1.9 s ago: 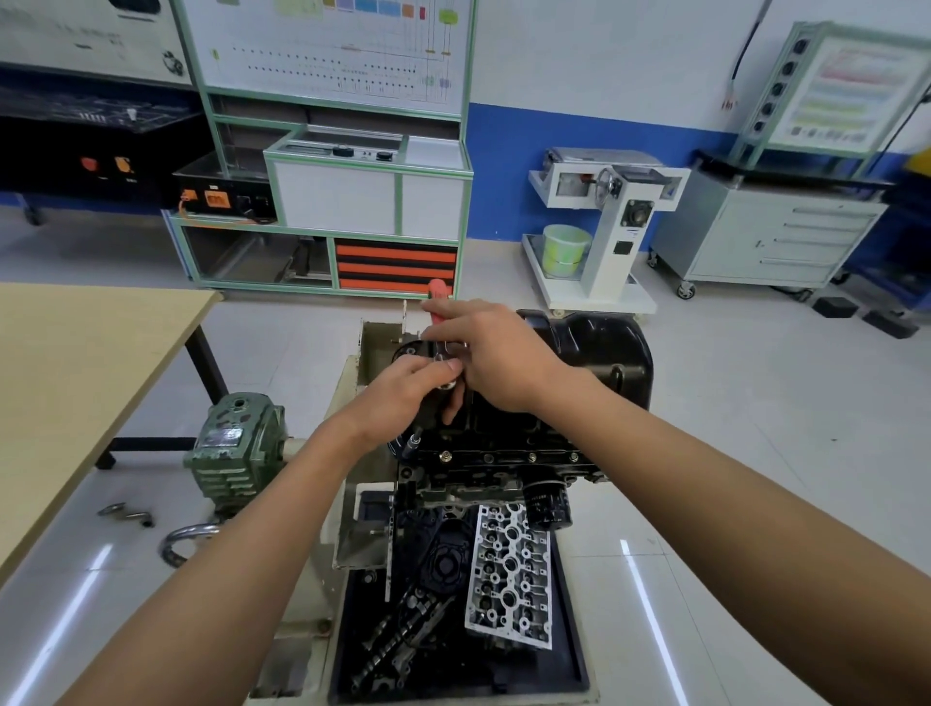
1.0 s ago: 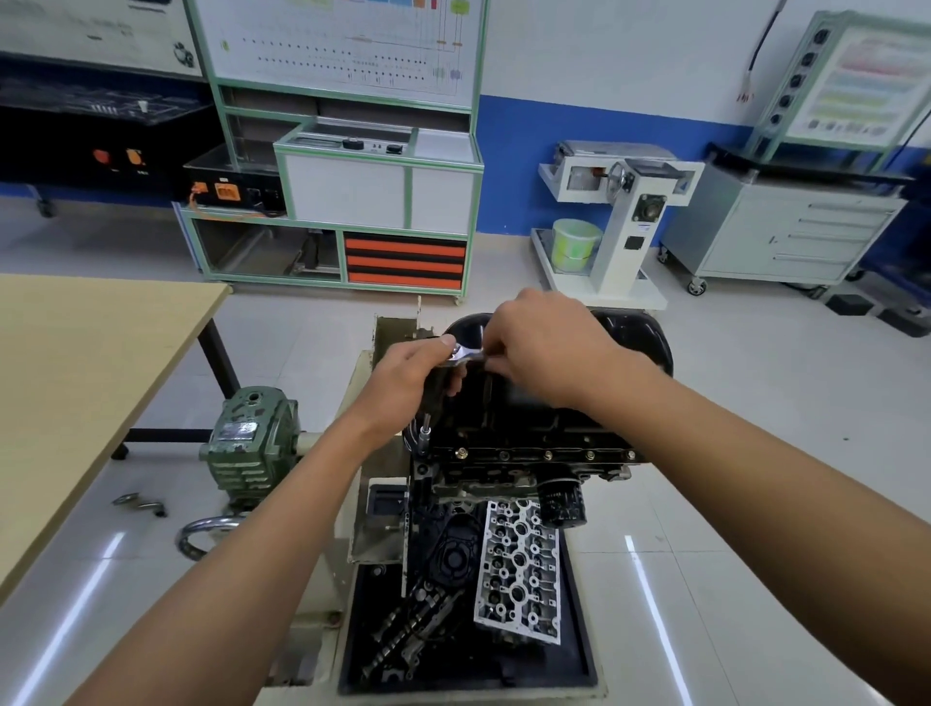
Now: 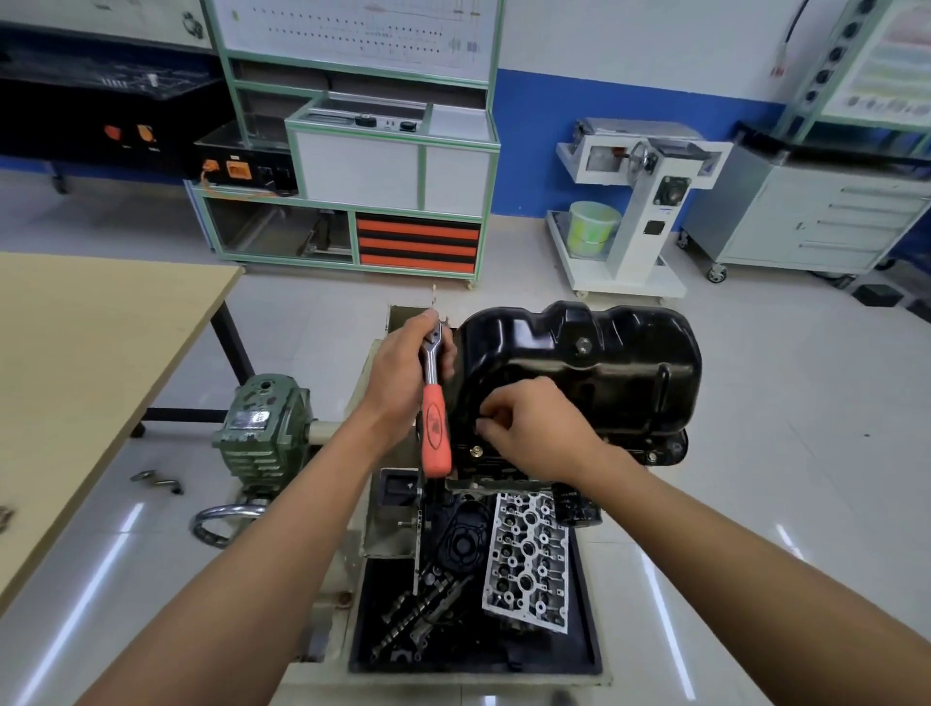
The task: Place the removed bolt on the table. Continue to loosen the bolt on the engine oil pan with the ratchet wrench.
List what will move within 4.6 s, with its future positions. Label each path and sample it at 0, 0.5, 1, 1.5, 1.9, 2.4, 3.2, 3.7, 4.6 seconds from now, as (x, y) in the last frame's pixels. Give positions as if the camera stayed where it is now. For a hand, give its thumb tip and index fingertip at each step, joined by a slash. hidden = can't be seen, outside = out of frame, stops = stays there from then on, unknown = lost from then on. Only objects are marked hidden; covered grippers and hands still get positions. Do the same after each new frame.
red-handled ratchet wrench with socket extension: (433, 396) (380, 392) (362, 397) (79, 479) outside outside (357, 270) (575, 338) (533, 445)
small silver oil pan bolt: hidden hidden (425, 442) (205, 451) outside (0, 517) hidden hidden hidden
left hand: (436, 312)/(453, 352) (382, 309)/(404, 342) (356, 316)/(388, 344) (23, 399)/(74, 422) outside outside (286, 202)/(313, 261) (518, 267)/(517, 336) (494, 333)/(513, 386)
right hand: (478, 419)/(478, 416) (429, 447)/(434, 449) (427, 437)/(427, 449) (206, 451)/(194, 462) outside/(3, 506) (13, 516)/(12, 507) (390, 243)/(350, 271) (599, 340)/(566, 344) (522, 482)/(562, 525)

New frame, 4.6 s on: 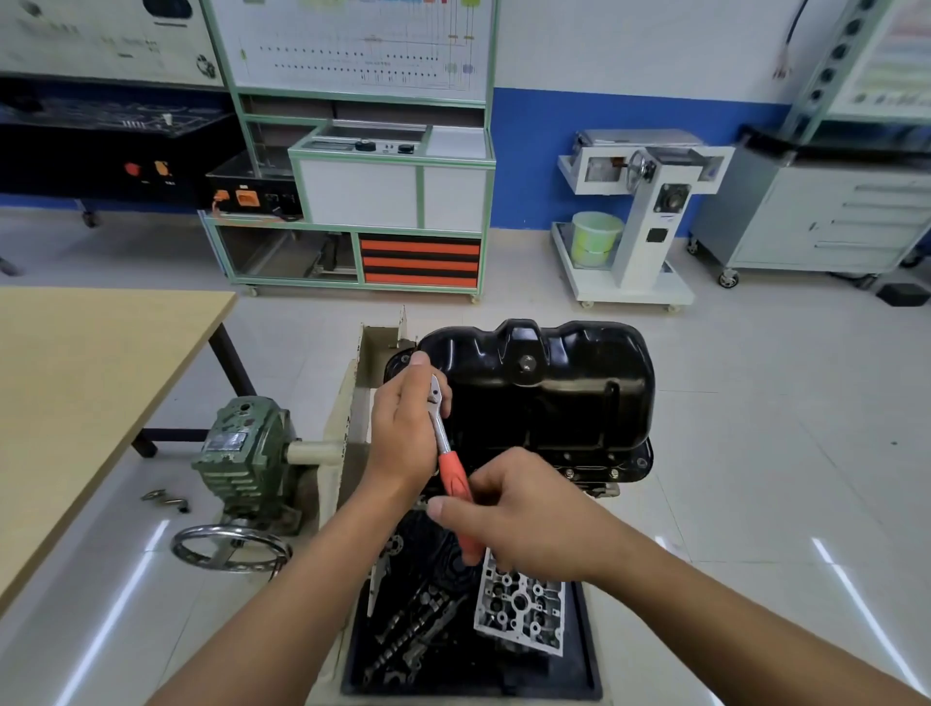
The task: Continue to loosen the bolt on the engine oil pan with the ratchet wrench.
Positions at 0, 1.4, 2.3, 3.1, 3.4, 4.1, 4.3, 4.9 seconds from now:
red-handled ratchet wrench with socket extension: (451, 466) (468, 408) (474, 374) (485, 427) (480, 430) (473, 373) (491, 383) (484, 396)
left hand: (419, 354)/(443, 406) (447, 364)/(449, 418) (449, 367)/(467, 421) (461, 351)/(453, 414) (448, 365)/(458, 415) (473, 357)/(475, 418) (454, 345)/(467, 402) (451, 368)/(462, 420)
right hand: (429, 504)/(470, 547) (474, 439)/(485, 423) (499, 343)/(501, 357) (453, 480)/(487, 484) (461, 476)/(489, 485) (491, 334)/(489, 340) (495, 409)/(525, 406) (521, 410)/(527, 405)

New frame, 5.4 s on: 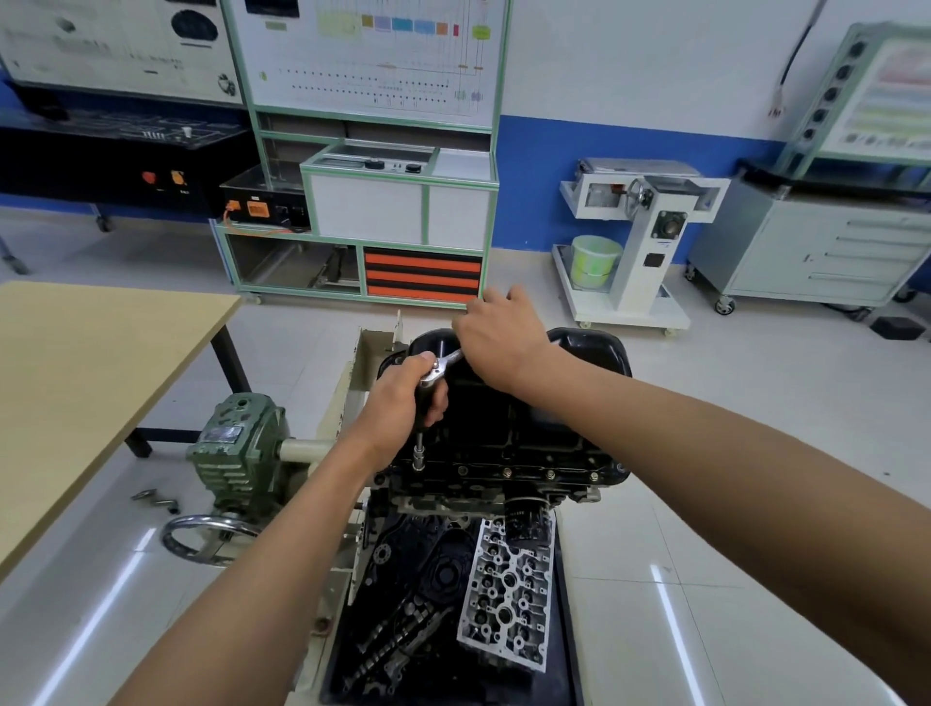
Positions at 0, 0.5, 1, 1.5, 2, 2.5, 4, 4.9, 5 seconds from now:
red-handled ratchet wrench with socket extension: (451, 360) (440, 431) (459, 370) (466, 380) (456, 438) (469, 372) (445, 364) (475, 376) (463, 366)
left hand: (433, 355)/(441, 406) (437, 343)/(433, 399) (431, 362)/(443, 413) (430, 362)/(441, 413) (438, 353)/(453, 398) (447, 360)/(459, 410) (447, 359)/(452, 408) (444, 357)/(452, 400) (450, 360)/(459, 401)
right hand: (473, 331)/(471, 339) (395, 476)/(455, 502) (486, 348)/(483, 353) (482, 396)/(498, 383) (422, 502)/(477, 506) (503, 355)/(494, 347) (466, 352)/(444, 338) (509, 375)/(507, 377) (498, 355)/(482, 360)

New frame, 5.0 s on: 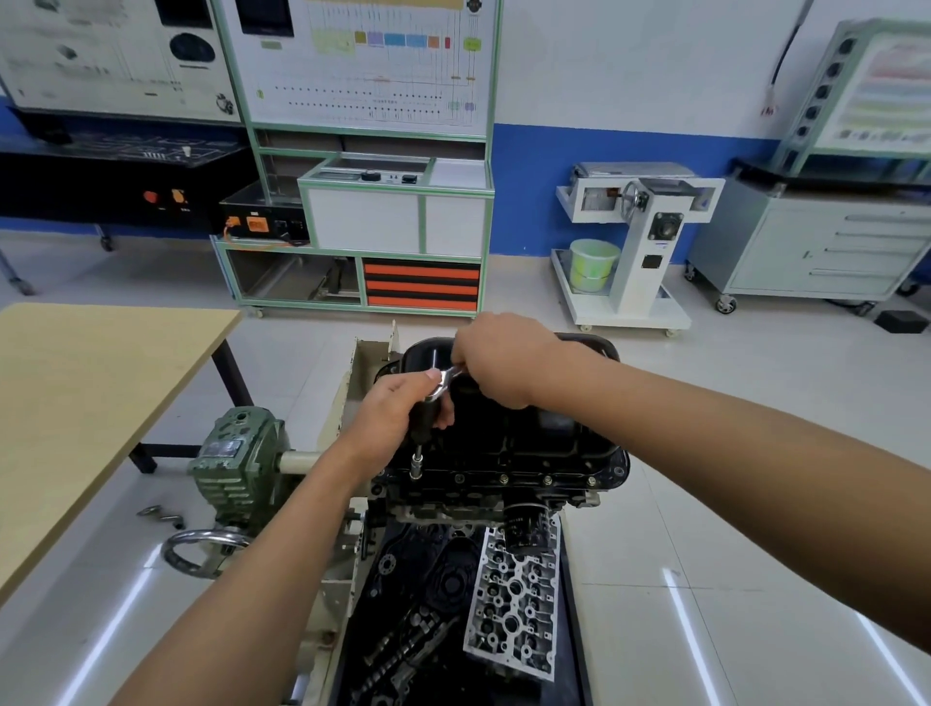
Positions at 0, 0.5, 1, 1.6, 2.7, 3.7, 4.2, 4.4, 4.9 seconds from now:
red-handled ratchet wrench with socket extension: (452, 374) (456, 369) (463, 424) (432, 362) (446, 366) (463, 425) (425, 367) (417, 366) (459, 425)
left hand: (439, 369)/(450, 409) (445, 367)/(449, 405) (442, 353)/(450, 384) (444, 381)/(445, 420) (433, 372)/(454, 406) (441, 356)/(445, 397) (431, 379)/(450, 418) (428, 383)/(434, 423) (436, 363)/(446, 394)
right hand: (488, 362)/(472, 368) (471, 373)/(471, 361) (442, 437)/(495, 436) (475, 361)/(415, 340) (479, 346)/(461, 353) (442, 433)/(483, 413) (469, 361)/(419, 354) (467, 364)/(406, 342) (438, 419)/(476, 405)

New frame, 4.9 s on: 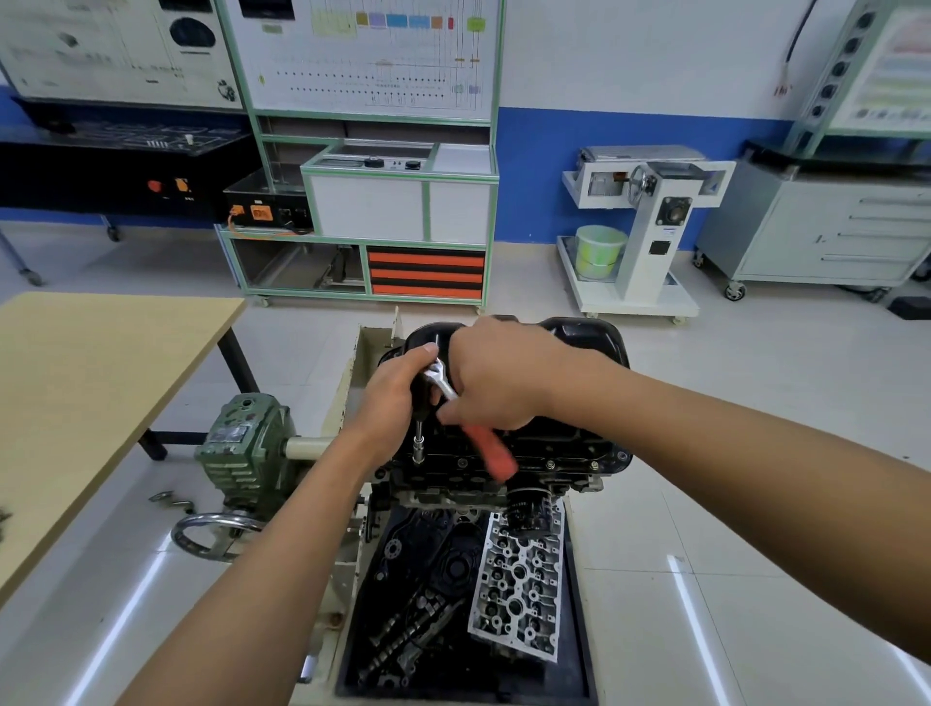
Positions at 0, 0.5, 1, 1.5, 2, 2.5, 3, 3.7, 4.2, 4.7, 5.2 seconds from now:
red-handled ratchet wrench with socket extension: (461, 408) (447, 359) (431, 351) (447, 418) (430, 350) (457, 403) (458, 373) (448, 399) (459, 377) (445, 360) (452, 417)
left hand: (438, 346)/(447, 378) (419, 348)/(433, 386) (424, 356)/(430, 394) (429, 347)/(443, 379) (433, 363)/(441, 404) (434, 349)/(442, 383) (424, 343)/(433, 390) (422, 348)/(438, 385) (427, 355)/(437, 400) (420, 352)/(433, 392) (425, 355)/(439, 392)
right hand: (440, 402)/(477, 387) (468, 348)/(465, 370) (462, 349)/(437, 347) (422, 426)/(471, 421) (467, 337)/(432, 346) (440, 406)/(480, 397) (476, 381)/(495, 384) (429, 400)/(473, 395) (480, 375)/(488, 374) (455, 357)/(465, 367) (428, 424)/(466, 425)

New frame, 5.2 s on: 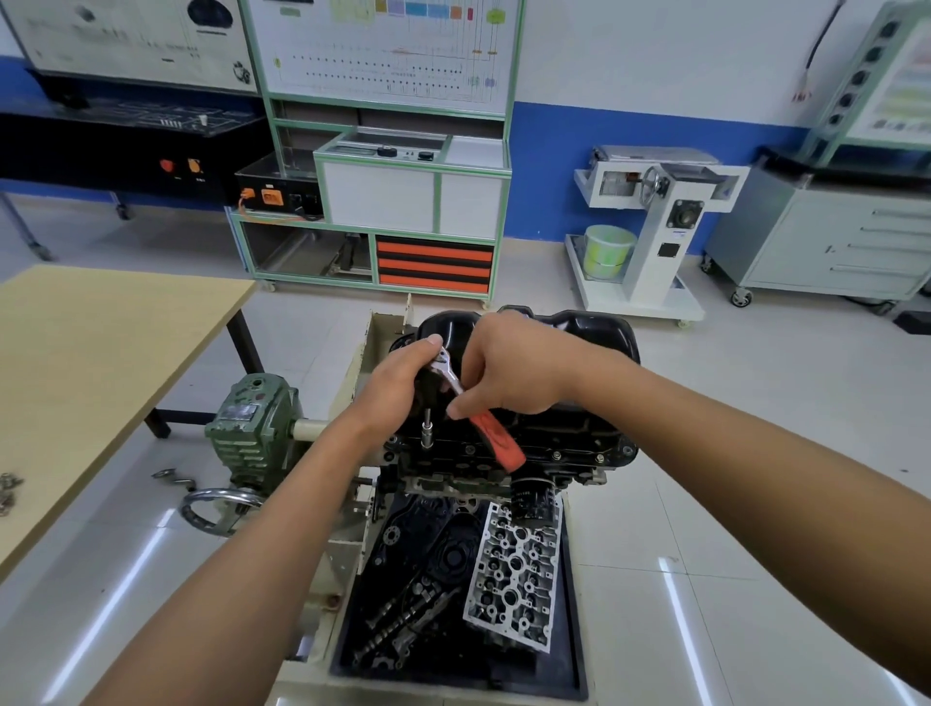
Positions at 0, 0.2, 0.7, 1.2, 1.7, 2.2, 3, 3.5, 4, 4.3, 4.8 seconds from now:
red-handled ratchet wrench with socket extension: (467, 400) (469, 359) (444, 348) (444, 409) (470, 352) (467, 358) (448, 333) (485, 380) (450, 345) (447, 339) (466, 410)
left hand: (443, 339)/(455, 376) (437, 344)/(456, 383) (443, 341)/(454, 381) (441, 340)/(454, 374) (443, 347)/(462, 385) (452, 338)/(458, 384) (454, 345)/(466, 387) (447, 338)/(454, 376) (455, 348)/(465, 384) (461, 359)/(463, 390) (453, 341)/(462, 374)
right hand: (445, 405)/(481, 408) (485, 359)/(488, 367) (475, 351)/(453, 351) (425, 418)/(468, 422) (508, 335)/(485, 335) (468, 359)/(497, 355) (487, 340)/(430, 341) (456, 371)/(500, 381) (498, 333)/(458, 347) (465, 350)/(433, 351) (441, 394)/(488, 416)

